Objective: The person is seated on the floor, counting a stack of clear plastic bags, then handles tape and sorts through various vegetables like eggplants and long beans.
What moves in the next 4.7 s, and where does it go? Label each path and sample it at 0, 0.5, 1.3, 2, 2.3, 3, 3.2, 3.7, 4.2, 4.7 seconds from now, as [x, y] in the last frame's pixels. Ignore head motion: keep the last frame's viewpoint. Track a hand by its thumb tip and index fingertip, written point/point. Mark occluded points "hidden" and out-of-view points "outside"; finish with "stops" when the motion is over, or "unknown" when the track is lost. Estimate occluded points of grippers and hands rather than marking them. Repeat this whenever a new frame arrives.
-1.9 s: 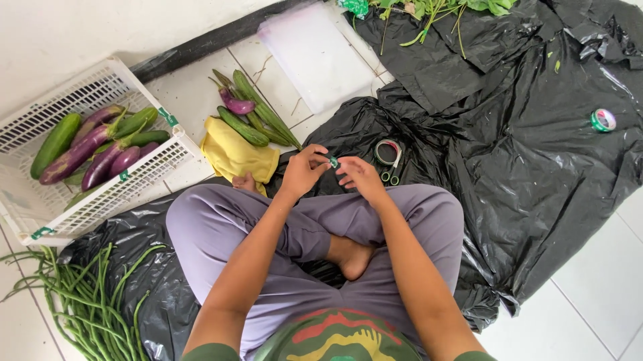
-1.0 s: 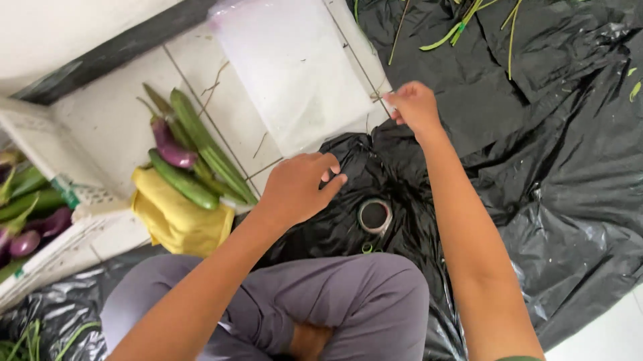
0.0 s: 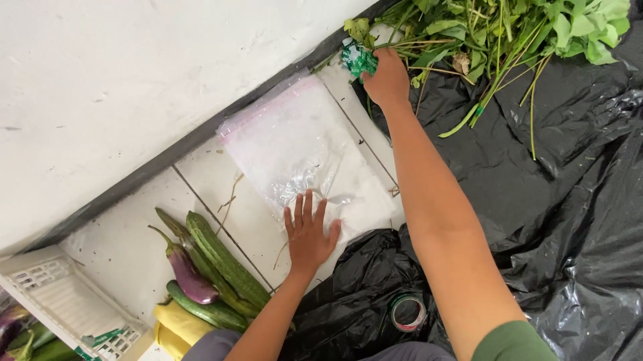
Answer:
crumpled wad of green tape: [358, 59] [395, 123] outside outside outside outside outside outside outside outside
left hand: [338, 220]/[323, 198] [334, 218]/[326, 194] outside outside outside outside outside outside outside outside
right hand: [366, 75]/[376, 55] [427, 131]/[435, 119] outside outside outside outside outside outside outside outside

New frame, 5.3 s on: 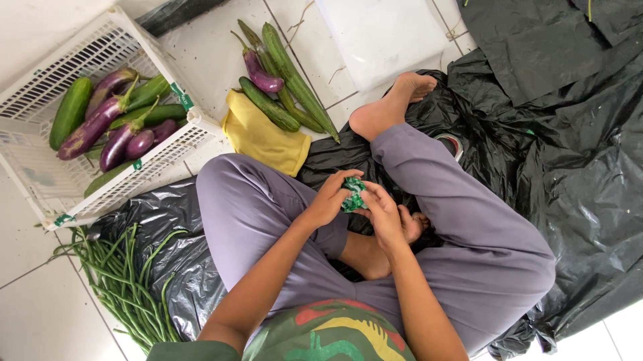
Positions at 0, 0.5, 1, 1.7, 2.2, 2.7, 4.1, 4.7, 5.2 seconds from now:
crumpled wad of green tape: [353, 195] [374, 178] [356, 173] [365, 171] [373, 171] stops
ridged gourd with a withered end: [275, 80] [275, 80] [275, 80] [259, 55] [270, 53] [353, 104] [362, 111] stops
smooth green cucumber: [268, 105] [268, 105] [268, 105] [272, 104] [275, 104] [293, 80] stops
left hand: [347, 189]/[361, 172] [352, 163]/[354, 152] [252, 88]/[241, 84] [277, 80]/[265, 76] [257, 77]/[248, 76] [289, 50]/[335, 36] [351, 120]/[363, 77] [349, 113]/[364, 74] [336, 102]/[365, 73]
right hand: [365, 193]/[361, 184] [388, 183]/[385, 174] [328, 156]/[327, 144] [293, 102]/[299, 97] [287, 80]/[296, 91] [379, 177]/[390, 164] [397, 191]/[422, 173] stops

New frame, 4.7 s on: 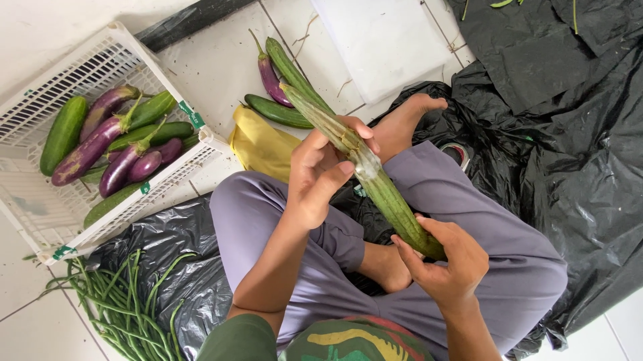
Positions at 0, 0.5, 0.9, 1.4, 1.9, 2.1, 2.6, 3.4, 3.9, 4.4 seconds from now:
ridged gourd with a withered end: [368, 170] [368, 168] [370, 168] [371, 168] [371, 161] [372, 161] [339, 114] [172, 129] [159, 102] [156, 104]
smooth green cucumber: [277, 111] [277, 111] [277, 111] [277, 111] [277, 111] [277, 111] [277, 111] [247, 144] [192, 135] [202, 133]
left hand: [351, 171]/[365, 132] [335, 156]/[364, 126] [342, 150]/[364, 128] [346, 148]/[364, 128] [352, 144]/[360, 127] [356, 141]/[343, 146] [360, 159]/[363, 169] [183, 125]/[198, 140] [193, 123]/[204, 118] [183, 122]/[193, 114]
right hand: [398, 235]/[424, 219] [398, 238]/[422, 220] [400, 239]/[424, 220] [400, 238]/[424, 220] [417, 237]/[423, 216] [442, 225]/[411, 217] [359, 186]/[359, 159] [252, 167]/[270, 155] [190, 176]/[197, 151] [238, 133]/[264, 97]

